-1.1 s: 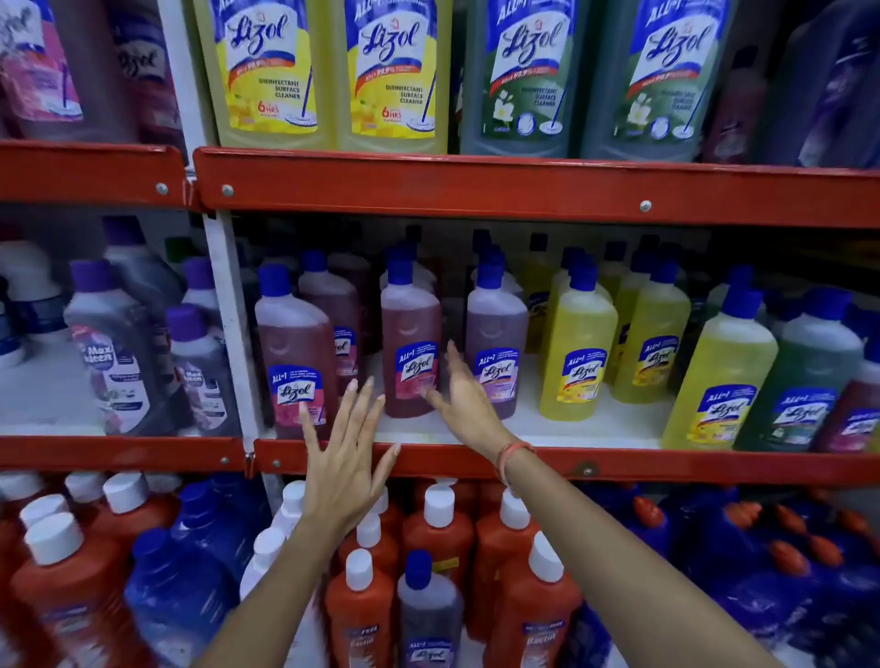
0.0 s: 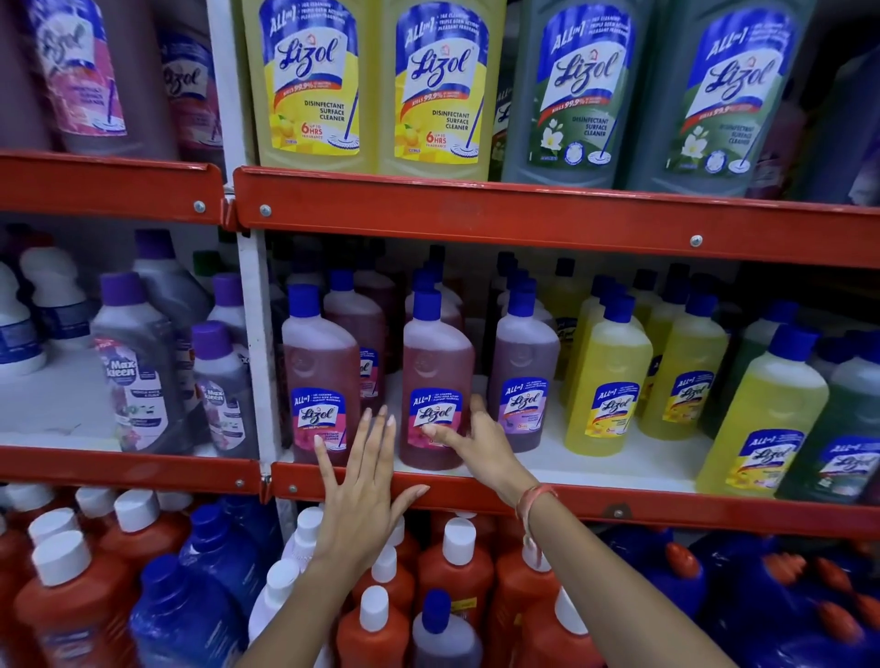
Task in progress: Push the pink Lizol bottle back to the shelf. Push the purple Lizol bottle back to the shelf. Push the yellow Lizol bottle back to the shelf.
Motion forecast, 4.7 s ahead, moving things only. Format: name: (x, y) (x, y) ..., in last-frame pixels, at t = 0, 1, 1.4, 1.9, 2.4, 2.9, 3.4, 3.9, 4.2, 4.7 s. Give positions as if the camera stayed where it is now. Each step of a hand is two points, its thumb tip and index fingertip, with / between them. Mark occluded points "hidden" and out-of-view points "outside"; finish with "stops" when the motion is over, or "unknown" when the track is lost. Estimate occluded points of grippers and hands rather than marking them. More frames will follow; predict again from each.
purple Lizol bottle: (524, 375) (524, 375) (522, 375) (523, 391) (535, 400) stops
yellow Lizol bottle: (609, 379) (609, 379) (609, 379) (609, 379) (609, 379) (609, 379) (612, 382) (626, 405) (629, 407) (633, 408)
left hand: (422, 480)/(384, 425) (421, 482)/(387, 426) (422, 482)/(387, 425) (421, 484)/(388, 426) (422, 482)/(385, 429) (422, 484)/(384, 431) (422, 482)/(387, 423) (423, 483)/(385, 432) (423, 487)/(380, 441) (392, 427)/(389, 409)
right hand: (425, 426)/(452, 402) (480, 417)/(491, 400) (513, 393)/(535, 372) (513, 407)/(530, 387) (523, 426)/(535, 399) (602, 401)/(635, 395) (598, 391)/(608, 381) (612, 424)/(616, 412) (614, 437)/(623, 426) (556, 406)/(567, 385)

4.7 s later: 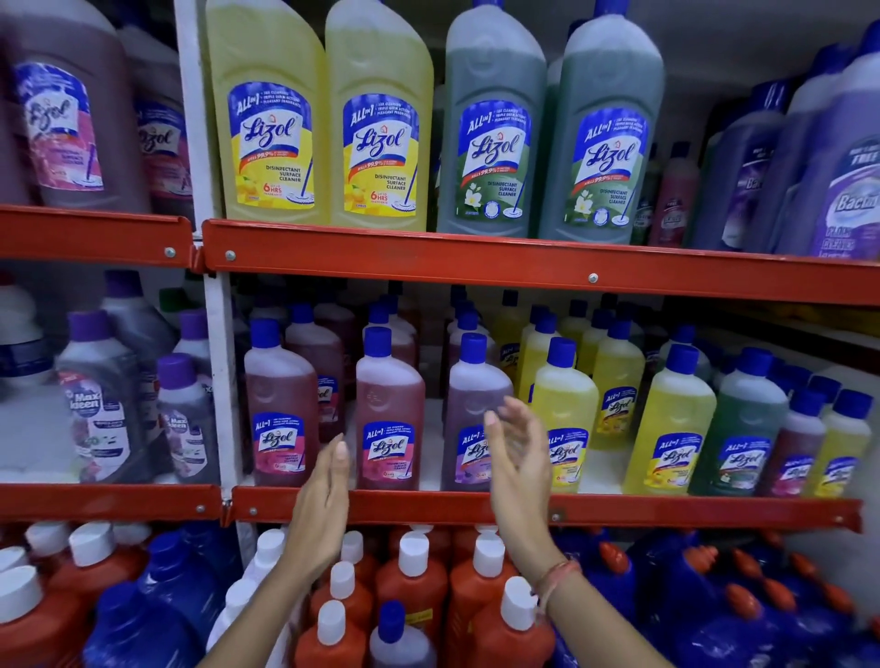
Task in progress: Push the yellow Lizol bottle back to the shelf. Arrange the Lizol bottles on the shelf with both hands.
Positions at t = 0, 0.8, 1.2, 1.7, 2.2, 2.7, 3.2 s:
left hand: (345, 444)/(345, 430) (321, 443)/(356, 434) (324, 441)/(360, 438) (334, 455)/(357, 445) (457, 436)/(464, 431) (455, 444)/(465, 439) (549, 441)/(561, 453)
right hand: (487, 418)/(498, 401) (404, 420)/(387, 439) (414, 428)/(390, 438) (445, 436)/(419, 441) (503, 430)/(498, 429) (532, 442)/(510, 437) (601, 442)/(592, 429)

